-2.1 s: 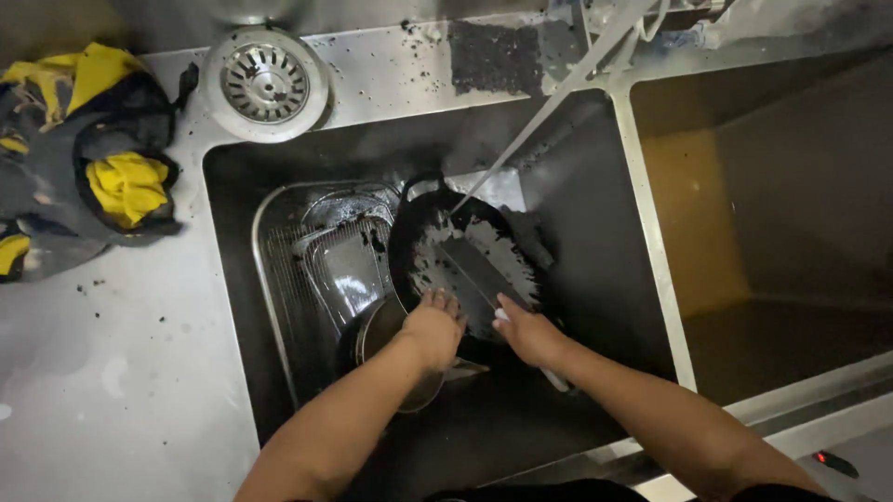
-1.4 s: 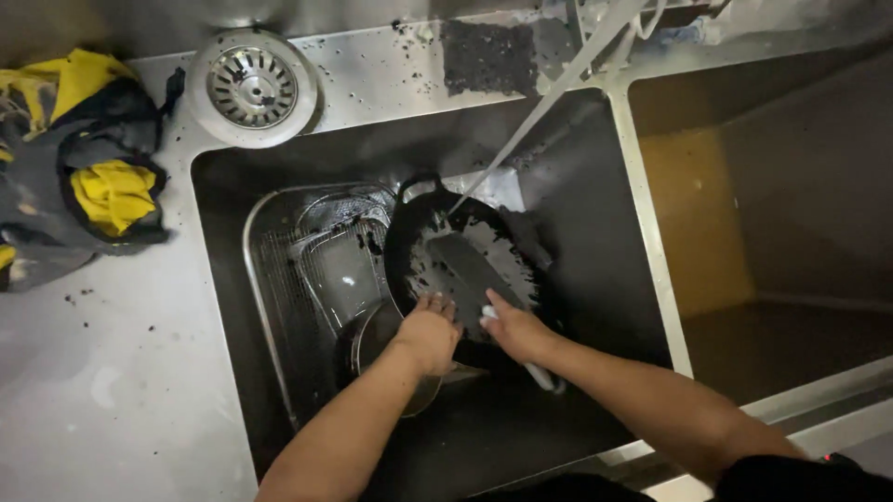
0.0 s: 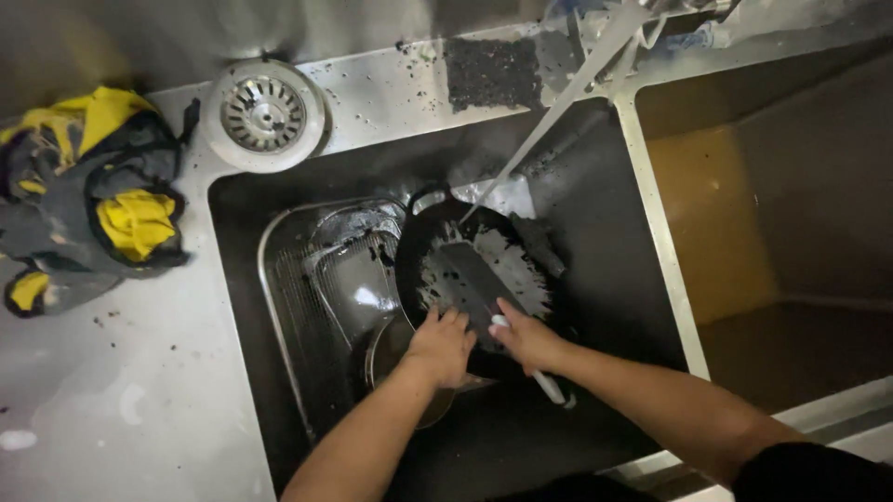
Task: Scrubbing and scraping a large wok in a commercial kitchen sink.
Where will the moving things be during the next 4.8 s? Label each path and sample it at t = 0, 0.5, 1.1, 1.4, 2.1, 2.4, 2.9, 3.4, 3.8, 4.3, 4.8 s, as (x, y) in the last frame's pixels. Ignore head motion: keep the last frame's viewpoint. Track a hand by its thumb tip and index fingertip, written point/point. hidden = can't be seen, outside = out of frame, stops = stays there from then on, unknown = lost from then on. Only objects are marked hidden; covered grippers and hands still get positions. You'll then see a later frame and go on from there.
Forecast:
black two-handled wok with worn centre: (474, 286) (474, 289) (474, 289) (475, 286) (468, 288) (482, 292) (446, 284) (451, 286) (453, 286) (455, 281) (481, 278)
wide metal spatula with white handle: (498, 315) (490, 297) (487, 296) (495, 298) (503, 306) (522, 312) (534, 325) (529, 367) (531, 369) (541, 361) (552, 368)
left hand: (481, 385)/(467, 333) (474, 390)/(464, 345) (468, 386)/(464, 346) (473, 383)/(467, 341) (473, 386)/(461, 339) (430, 246)/(403, 234) (386, 294)/(379, 289) (394, 339)/(398, 341) (361, 281)/(362, 301) (446, 364)/(443, 357) (477, 356)/(484, 355)
right hand: (491, 326)/(501, 294) (481, 307)/(495, 277) (481, 307)/(494, 280) (486, 306)/(499, 280) (499, 321)/(504, 292) (526, 339)/(529, 299) (537, 346)/(527, 321) (550, 402)/(530, 355) (553, 407)/(533, 356) (543, 389)/(538, 352) (544, 371)/(546, 331)

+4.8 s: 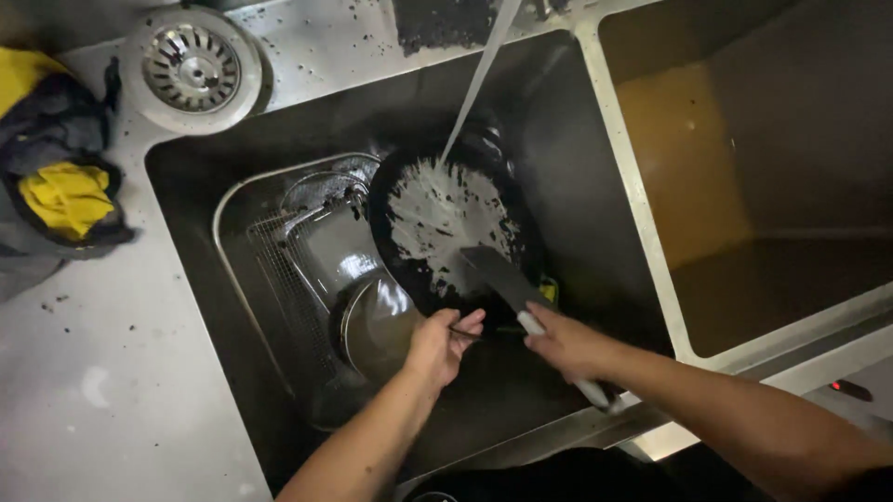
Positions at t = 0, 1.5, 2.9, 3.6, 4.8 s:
black two-handled wok with worn centre: (452, 234) (451, 227) (437, 239) (435, 300) (432, 248)
wide metal spatula with white handle: (527, 317) (503, 299) (496, 273) (157, 419) (67, 420)
yellow and green sponge: (548, 290) (548, 290) (548, 290) (548, 290) (510, 318)
left hand: (454, 312)/(461, 311) (451, 309)/(453, 309) (449, 309)/(460, 314) outside/(235, 458) (412, 303)/(412, 301)
right hand: (520, 320)/(520, 280) (497, 322)/(510, 288) (491, 290)/(487, 280) outside/(128, 486) (523, 315)/(529, 306)

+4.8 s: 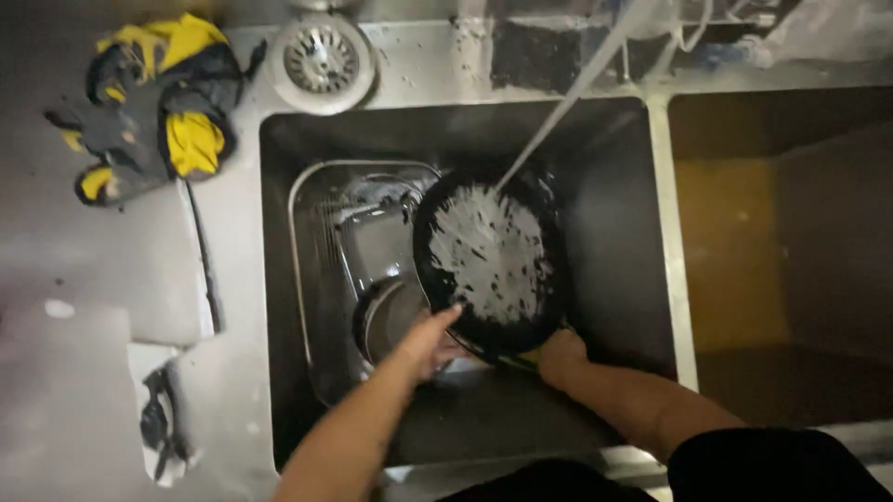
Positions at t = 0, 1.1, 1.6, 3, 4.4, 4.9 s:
black two-handled wok with worn centre: (491, 262) (412, 277) (428, 275) (447, 262) (461, 255) (453, 259)
yellow and green sponge: (537, 356) (520, 268) (453, 218) (516, 212) hidden (406, 322)
left hand: (455, 311)/(452, 311) (336, 349)/(336, 338) (347, 320)/(343, 318) (341, 287)/(339, 282) (384, 305)/(377, 307) (359, 246)/(364, 253)
right hand: (552, 356)/(558, 349) (509, 273)/(505, 256) (436, 248)/(445, 239) (517, 230)/(513, 213) (517, 357)/(509, 342) (424, 339)/(407, 327)

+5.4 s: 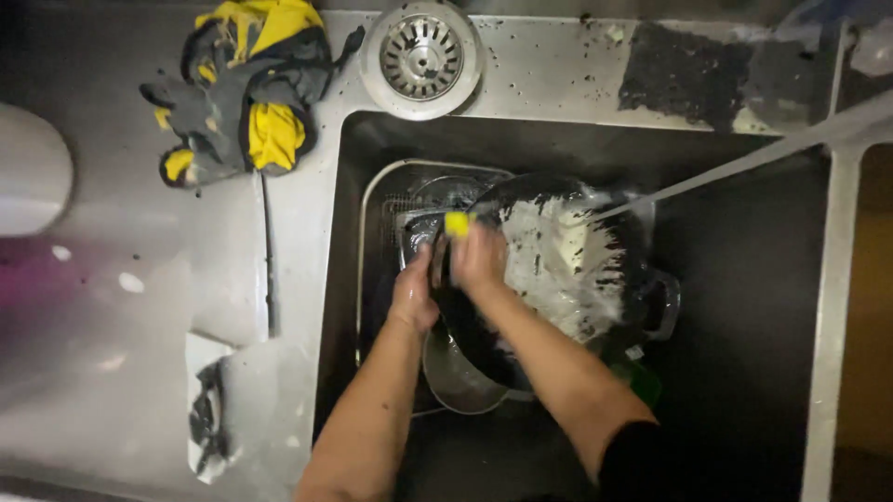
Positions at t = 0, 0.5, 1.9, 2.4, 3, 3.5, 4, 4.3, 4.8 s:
black two-handled wok with worn centre: (544, 282) (543, 286) (543, 294) (553, 293) (554, 299) (551, 342) (555, 338) (558, 334) (567, 334)
yellow and green sponge: (459, 226) (450, 225) (556, 276) (480, 351) (511, 218) (530, 378) (555, 309) (622, 296) (640, 293)
left hand: (424, 245)/(445, 238) (427, 248)/(447, 246) (449, 261)/(448, 246) (451, 259)/(452, 248) (457, 263)/(456, 250) (472, 262)/(470, 256) (479, 263)/(461, 241) (532, 301)/(532, 260) (622, 466)/(639, 404)
right hand: (456, 254)/(460, 256) (452, 237)/(459, 233) (560, 282)/(561, 284) (498, 355)/(494, 323) (529, 231)/(531, 197) (536, 387)/(536, 362) (561, 330)/(567, 311) (612, 315)/(607, 300) (629, 283)/(652, 265)

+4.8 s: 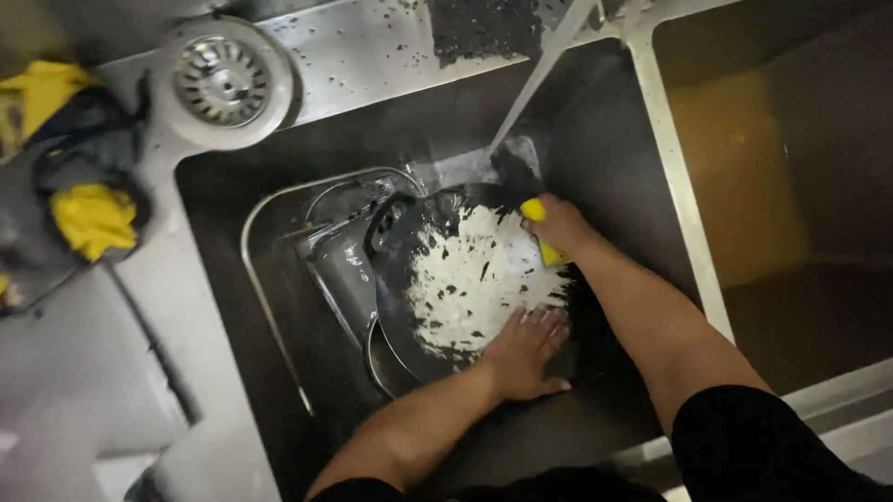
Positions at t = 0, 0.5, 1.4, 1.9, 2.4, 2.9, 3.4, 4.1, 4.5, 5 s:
black two-handled wok with worn centre: (481, 289) (487, 326) (390, 368) (434, 386) (519, 316) (466, 263) (475, 257) (515, 258) (511, 310) (485, 269)
yellow and green sponge: (543, 230) (569, 170) (532, 324) (532, 324) hidden hidden hidden hidden hidden hidden
left hand: (565, 386)/(562, 325) (538, 414)/(565, 376) outside outside (295, 467)/(329, 378) (283, 346)/(265, 330) (318, 267)/(299, 266) outside outside (440, 317)/(412, 294)
right hand: (524, 223)/(539, 200) (556, 180)/(571, 164) (621, 262)/(578, 232) (663, 204)/(576, 223) (720, 192)/(722, 149) (665, 213)/(652, 215) (662, 239)/(653, 240) (630, 224)/(661, 158) outside outside

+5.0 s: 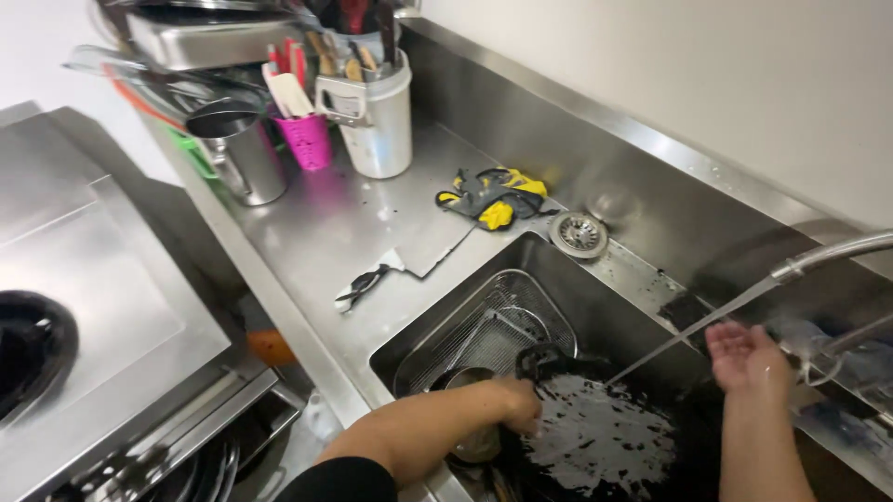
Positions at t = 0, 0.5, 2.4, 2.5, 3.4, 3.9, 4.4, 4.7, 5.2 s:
black two-handled wok with worn centre: (600, 435) (577, 427) (567, 454) (567, 454) (586, 462) (544, 433) (562, 366) outside outside
chef's knife with dark handle: hidden hidden hidden hidden (608, 461) outside outside outside outside
left hand: (541, 436)/(537, 416) (517, 434)/(520, 425) unknown
right hand: (754, 329)/(746, 332) (662, 330)/(637, 335) (773, 350)/(808, 357) (749, 350)/(786, 352) outside/(601, 498) outside outside outside outside

